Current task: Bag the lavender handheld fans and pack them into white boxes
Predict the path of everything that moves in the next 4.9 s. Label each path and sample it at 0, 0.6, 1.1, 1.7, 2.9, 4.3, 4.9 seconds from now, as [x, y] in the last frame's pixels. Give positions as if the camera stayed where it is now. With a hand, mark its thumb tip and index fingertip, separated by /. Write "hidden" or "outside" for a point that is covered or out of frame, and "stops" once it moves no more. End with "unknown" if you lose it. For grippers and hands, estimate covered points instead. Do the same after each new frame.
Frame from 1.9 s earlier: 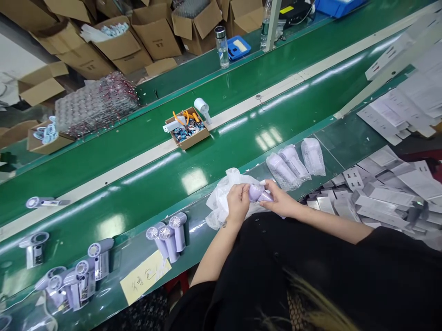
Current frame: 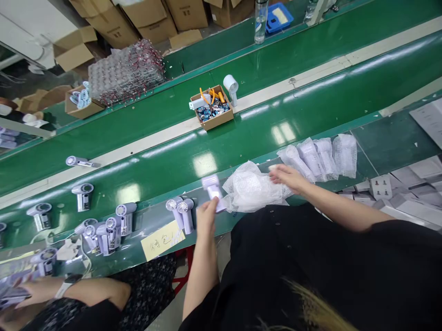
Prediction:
lavender handheld fan: [214, 191] [303, 179] [283, 196] [295, 194] [340, 143] stops
lavender handheld fan: [186, 213] [186, 213] [186, 213] [186, 213] [186, 209] [295, 169] [300, 173]
translucent bubble bag: hidden [248, 180] [258, 170] [280, 179] [338, 141] [340, 144] [340, 144]
translucent bubble bag: hidden hidden hidden hidden hidden [269, 170] [279, 176]
left hand: [218, 197]/[221, 206] [241, 193]/[242, 195] [258, 187]/[254, 189] [287, 197]/[289, 197] [194, 216]/[189, 225] [269, 156]/[264, 160] [274, 177]/[276, 170]
right hand: [271, 170]/[270, 172] [303, 180]/[294, 176] [278, 196]/[266, 187] [285, 188]/[286, 182] [336, 152]/[343, 142] [293, 169]/[287, 168] [301, 176]/[289, 167]

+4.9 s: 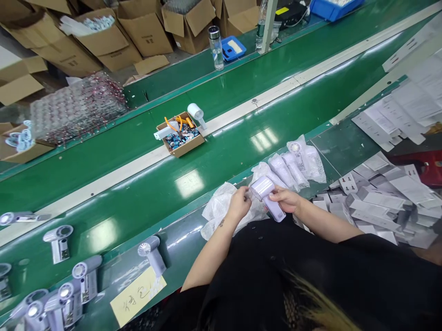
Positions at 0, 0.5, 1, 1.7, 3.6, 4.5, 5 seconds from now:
lavender handheld fan: [269, 197] [268, 212] [276, 219] [280, 212] [299, 161] stops
lavender handheld fan: [153, 255] [153, 255] [153, 255] [153, 255] [283, 208] [281, 195] [270, 203]
translucent bubble bag: [254, 198] [246, 182] [248, 188] [276, 194] [298, 158] stops
translucent bubble bag: hidden hidden hidden hidden [226, 205] [225, 211] [231, 214]
left hand: [249, 199]/[251, 191] [251, 199]/[253, 197] [254, 215]/[258, 209] [270, 207]/[266, 208] [224, 213]/[221, 213] [234, 228]/[234, 229] [240, 218]/[240, 212]
right hand: [270, 199]/[260, 189] [258, 209]/[257, 195] [268, 211]/[266, 202] [286, 205]/[294, 211] [280, 208]/[274, 206] [277, 192]/[266, 197] [272, 206]/[258, 201]

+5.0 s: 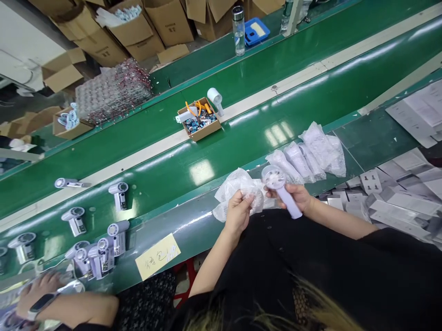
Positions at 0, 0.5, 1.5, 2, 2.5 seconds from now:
lavender handheld fan: [282, 190] [273, 188] [266, 201] [270, 206] [275, 207]
translucent bubble bag: [245, 190] [245, 188] [243, 178] [241, 183] [248, 180]
left hand: [254, 194]/[253, 190] [224, 178]/[233, 181] [253, 199]/[253, 201] [246, 208]/[249, 206] [259, 208]/[261, 210]
right hand: [286, 187]/[272, 183] [278, 197]/[262, 185] [271, 207]/[254, 193] [264, 207]/[261, 198] [267, 197]/[270, 192]

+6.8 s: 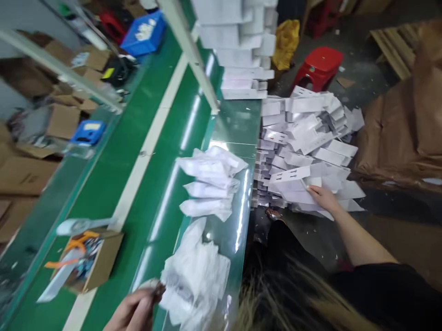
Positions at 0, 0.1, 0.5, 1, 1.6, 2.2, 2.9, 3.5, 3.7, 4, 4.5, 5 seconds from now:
lavender handheld fan: [206, 208] [206, 208] [204, 212] [51, 292] [78, 242] [110, 244] [73, 260] stops
lavender handheld fan: [211, 167] [211, 167] [211, 167] [211, 167] [211, 167] [211, 167] [211, 167] hidden hidden hidden [206, 168] [185, 164]
bagged lavender fan: [207, 190] [207, 190] [207, 190] [207, 190] [207, 190] [207, 190] [194, 205] [88, 211] [109, 206] [114, 186] [135, 193] [140, 184]
translucent bubble bag: [203, 208] [203, 208] [201, 211] [63, 293] [95, 238] hidden hidden hidden hidden hidden hidden hidden
translucent bubble bag: [208, 167] [208, 167] [208, 167] [208, 167] [208, 167] [208, 167] [208, 167] hidden hidden hidden [203, 168] [181, 163]
white fan box: [294, 179] [288, 174] [107, 150] outside [12, 260] outside outside stops
white fan box: [307, 190] [311, 181] [169, 106] [118, 203] [118, 205] [123, 210] [123, 204] [145, 199] [148, 203] [154, 194] [133, 190] [145, 181]
white fan box: [321, 199] [329, 192] [139, 54] [49, 198] [52, 190] [21, 189] outside stops
right hand: [308, 189]/[306, 188] [315, 176]/[314, 174] [178, 144]/[185, 143] [142, 208]/[147, 212] [141, 206]/[135, 220] [132, 199]/[124, 213] [184, 205]/[178, 200] [138, 186]/[146, 186] [140, 190]/[149, 190] [146, 187]/[153, 187] [188, 174]/[183, 159] [165, 153]/[175, 149]

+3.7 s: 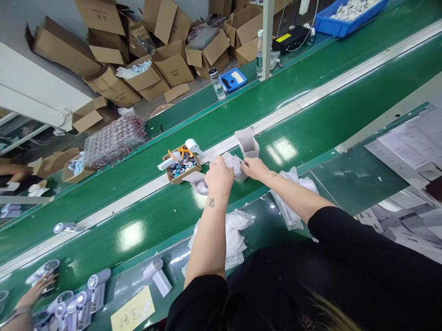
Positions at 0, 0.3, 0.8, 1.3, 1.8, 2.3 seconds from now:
lavender handheld fan: hidden hidden [293, 190] [290, 180] [257, 123] [289, 118]
bagged lavender fan: [231, 165] [239, 151] [243, 165] [248, 161] [248, 161] hidden
translucent bubble bag: hidden hidden [293, 190] [291, 180] [258, 122] [290, 117]
white fan box: [239, 173] [245, 170] [244, 162] [252, 162] stops
white fan box: [248, 144] [248, 144] [248, 144] [248, 144] [270, 135] [299, 124]
left hand: [227, 164]/[223, 161] [241, 156]/[236, 154] [257, 178]/[254, 177] [294, 204]/[277, 181] [247, 120]/[242, 121] [290, 116]/[286, 113]
right hand: [243, 162]/[245, 165] [248, 164]/[249, 166] [278, 183]/[282, 164] [287, 162]/[290, 160] [272, 133]/[268, 128] [295, 127]/[289, 123]

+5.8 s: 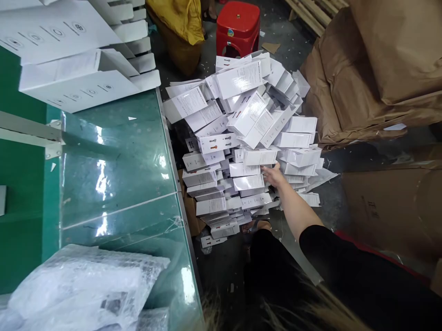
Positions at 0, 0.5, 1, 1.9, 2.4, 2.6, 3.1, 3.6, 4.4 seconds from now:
white fan box: [257, 157] [256, 159] [277, 165] hidden hidden hidden hidden hidden hidden
white fan box: hidden hidden [249, 125] hidden hidden hidden hidden outside outside
right hand: [263, 167]/[272, 161] [259, 173]/[269, 165] [271, 190]/[276, 185] unknown

